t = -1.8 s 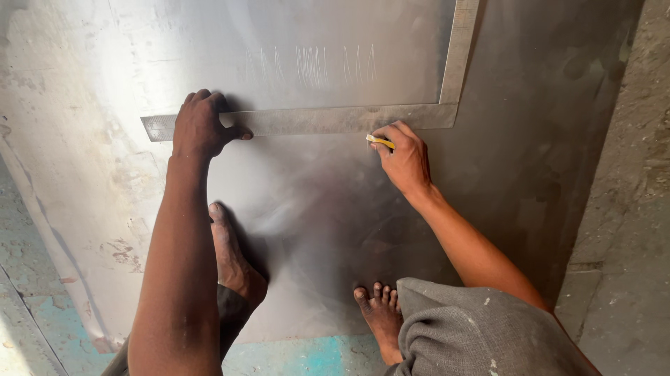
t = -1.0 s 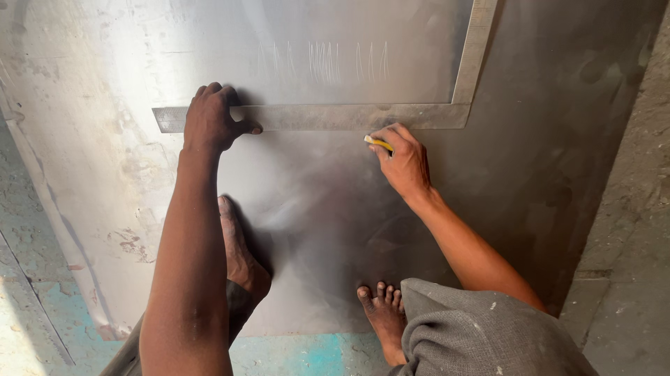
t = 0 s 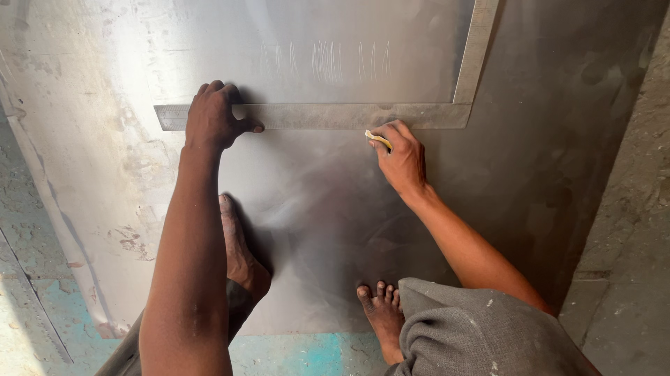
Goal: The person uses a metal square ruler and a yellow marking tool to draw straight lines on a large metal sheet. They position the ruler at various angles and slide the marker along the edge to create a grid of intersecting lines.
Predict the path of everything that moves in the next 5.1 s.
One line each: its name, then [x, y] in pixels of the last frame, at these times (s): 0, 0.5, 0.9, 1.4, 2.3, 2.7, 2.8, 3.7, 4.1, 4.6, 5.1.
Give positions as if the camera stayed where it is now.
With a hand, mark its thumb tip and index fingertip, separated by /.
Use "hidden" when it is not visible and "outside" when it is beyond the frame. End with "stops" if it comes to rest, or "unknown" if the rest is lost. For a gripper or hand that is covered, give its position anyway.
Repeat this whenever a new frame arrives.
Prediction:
small yellow marking tool: [378, 139] [367, 201] [368, 139] [361, 136] [366, 138] [361, 205] [356, 161] [360, 167] [362, 170] [356, 140] [352, 153]
right hand: [371, 141]/[375, 133] [365, 195]/[363, 188] [363, 142]/[365, 134] [363, 142]/[364, 137] [362, 142]/[364, 136] [359, 202]/[357, 198] [352, 167]/[352, 159] [346, 201]/[346, 200] [361, 167]/[361, 164] [353, 145]/[354, 135] [349, 156]/[351, 154]

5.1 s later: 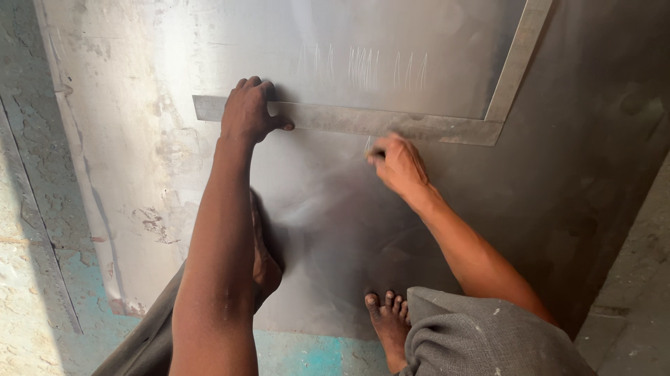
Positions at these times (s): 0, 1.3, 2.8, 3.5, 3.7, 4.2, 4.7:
L-shaped metal square ruler: [377, 123] [387, 112] [394, 111] [398, 112] [398, 114] [402, 112] [406, 111]
small yellow marking tool: [374, 155] hidden [403, 142] [395, 135] [394, 135] [392, 132] [385, 170]
left hand: [289, 132]/[273, 104] [305, 116]/[291, 91] [309, 120]/[297, 95] [311, 122]/[297, 98] [311, 123]/[296, 99] [313, 123]/[295, 100] [317, 124]/[302, 96]
right hand: [371, 158]/[372, 155] [444, 221]/[444, 215] [402, 147]/[405, 137] [389, 139]/[393, 129] [392, 138]/[394, 130] [395, 136]/[396, 134] [386, 171]/[388, 167]

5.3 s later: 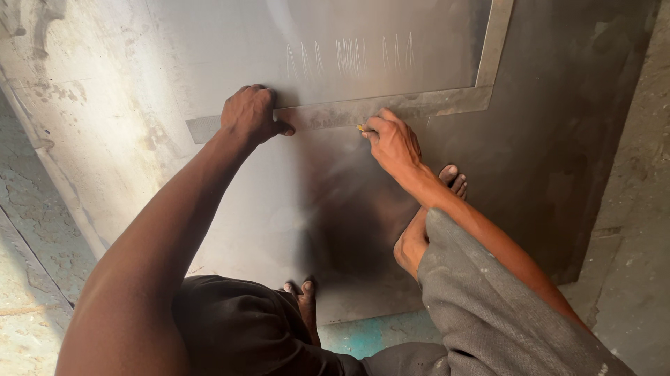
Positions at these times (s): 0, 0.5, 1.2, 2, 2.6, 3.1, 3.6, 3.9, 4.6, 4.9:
L-shaped metal square ruler: [368, 110] [372, 107] [375, 106] [377, 103] stops
left hand: [292, 138]/[273, 118] [295, 133]/[281, 110] [297, 132]/[283, 109] [299, 130]/[284, 108] [298, 129]/[285, 106] [298, 129]/[283, 107] [295, 129]/[278, 109] stops
right hand: [368, 133]/[368, 132] [411, 148]/[412, 147] [396, 157]/[400, 157] [383, 168]/[388, 166] [382, 169]/[388, 167] [382, 162]/[385, 159] [369, 136]/[369, 126] [358, 128]/[357, 120] [361, 128]/[363, 118] [362, 127]/[362, 123]

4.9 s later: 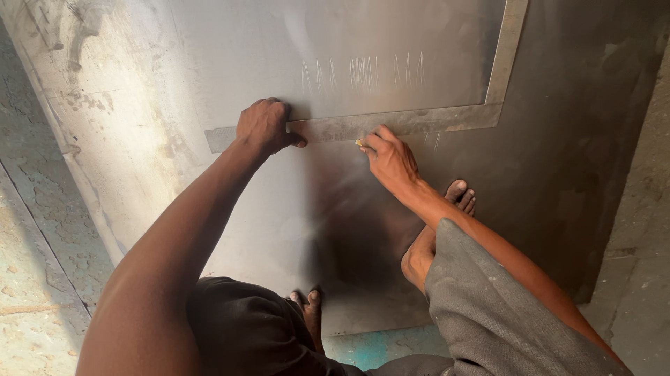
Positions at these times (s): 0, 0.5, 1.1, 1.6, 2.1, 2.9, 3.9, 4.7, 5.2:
L-shaped metal square ruler: [382, 123] [333, 109] [284, 119] [295, 123] [289, 116] stops
left hand: [300, 146]/[284, 127] [249, 131]/[226, 104] [205, 137]/[195, 117] [212, 137]/[203, 123] [216, 134]/[205, 116] [219, 136]/[204, 124] stops
right hand: [365, 146]/[366, 143] [456, 126]/[460, 119] [362, 151]/[364, 150] [360, 159]/[363, 156] [466, 134]/[469, 134] [446, 141]/[452, 137] [433, 140]/[437, 140] [420, 144]/[424, 145] [413, 148]/[417, 150]

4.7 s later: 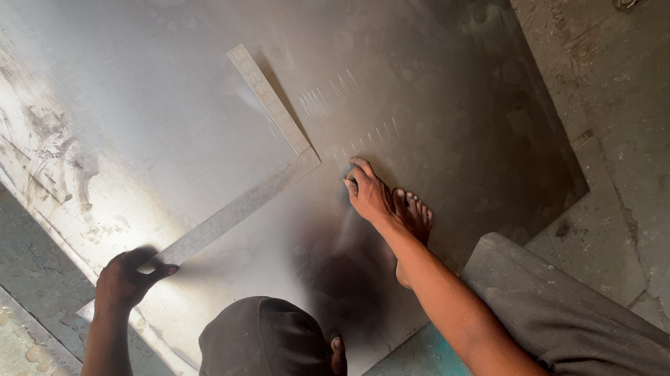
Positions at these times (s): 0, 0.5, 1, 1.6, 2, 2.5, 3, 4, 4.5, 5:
L-shaped metal square ruler: [232, 213] [228, 215] [229, 212] [230, 212] [232, 212] [230, 214] [263, 192] [258, 197] stops
left hand: [175, 270]/[157, 264] [176, 270]/[156, 265] [174, 268]/[156, 260] [175, 268]/[157, 261] [177, 270]/[157, 260] [175, 269]/[158, 260] [176, 268]/[152, 250] [167, 270]/[163, 255] stops
right hand: [348, 182]/[352, 181] [344, 187]/[349, 186] [343, 187]/[348, 187] [343, 187]/[348, 185] [343, 186]/[348, 185] [323, 191]/[326, 190] [316, 191]/[318, 190] stops

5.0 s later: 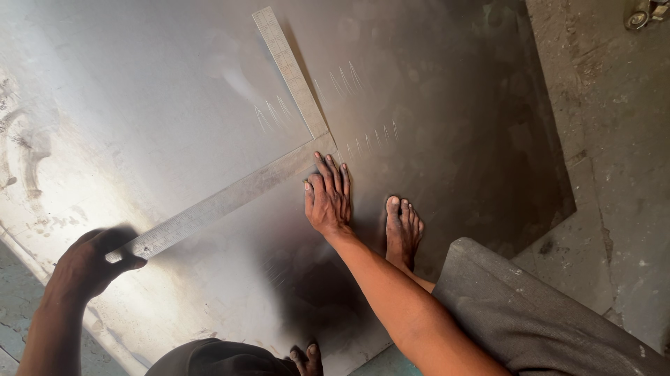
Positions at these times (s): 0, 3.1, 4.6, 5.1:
right hand: [308, 184]/[310, 181] [289, 197]/[291, 194] stops

